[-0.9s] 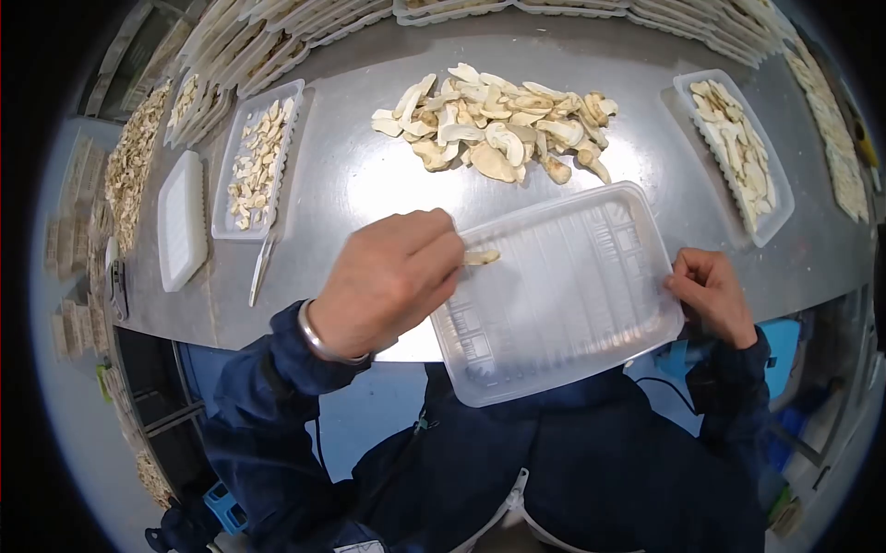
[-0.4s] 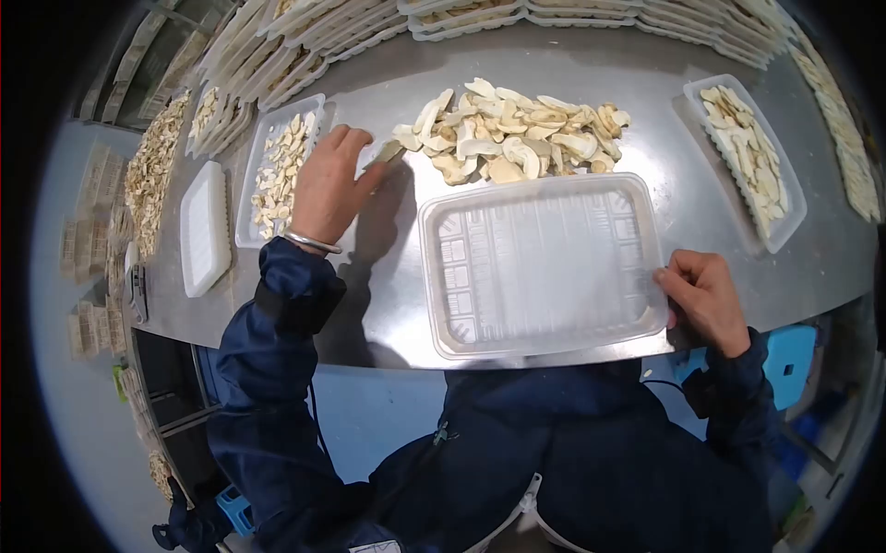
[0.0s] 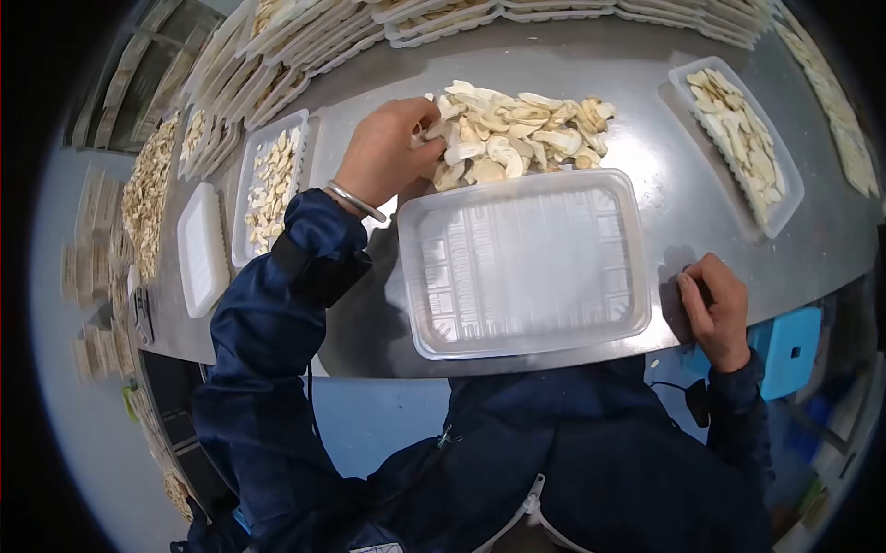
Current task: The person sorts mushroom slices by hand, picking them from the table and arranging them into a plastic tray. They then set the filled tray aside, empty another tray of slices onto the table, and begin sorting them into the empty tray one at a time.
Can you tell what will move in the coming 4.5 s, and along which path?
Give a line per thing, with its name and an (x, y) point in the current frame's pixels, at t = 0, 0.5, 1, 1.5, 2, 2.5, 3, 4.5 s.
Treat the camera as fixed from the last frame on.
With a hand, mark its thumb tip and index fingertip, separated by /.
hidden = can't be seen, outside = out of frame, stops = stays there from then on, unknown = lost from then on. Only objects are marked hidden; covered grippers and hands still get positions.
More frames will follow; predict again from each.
small brownish mushroom slice: (419, 135) (399, 141) (582, 217) (623, 225) (622, 234) (627, 220) stops
broad white mushroom slice: (558, 140) (558, 140) (558, 140) (558, 140) (558, 140) (558, 140) (567, 145) (633, 254)
left hand: (438, 141)/(433, 119) (396, 163)/(410, 130) (566, 224)/(570, 216) (599, 214)/(598, 217) (599, 232)/(592, 215) (597, 206)/(586, 188) (555, 154)/(549, 132) (586, 173)/(586, 158)
right hand: (685, 276)/(692, 282) (687, 279)/(692, 283) (688, 283)/(692, 286) (658, 333)/(640, 305) (658, 337)/(639, 307) (660, 340)/(639, 311) (659, 338)/(639, 309) (661, 350)/(642, 325)

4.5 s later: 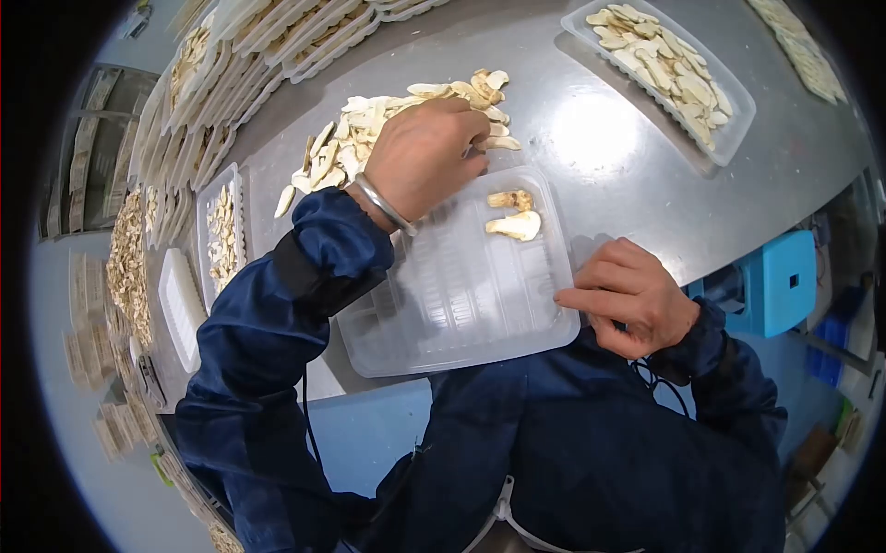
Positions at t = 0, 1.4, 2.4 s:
tapered tan-capped mushroom slice: (503, 142) (477, 153) (528, 250)
left hand: (478, 153)/(474, 137) (475, 156)/(471, 140) (513, 252)/(509, 242)

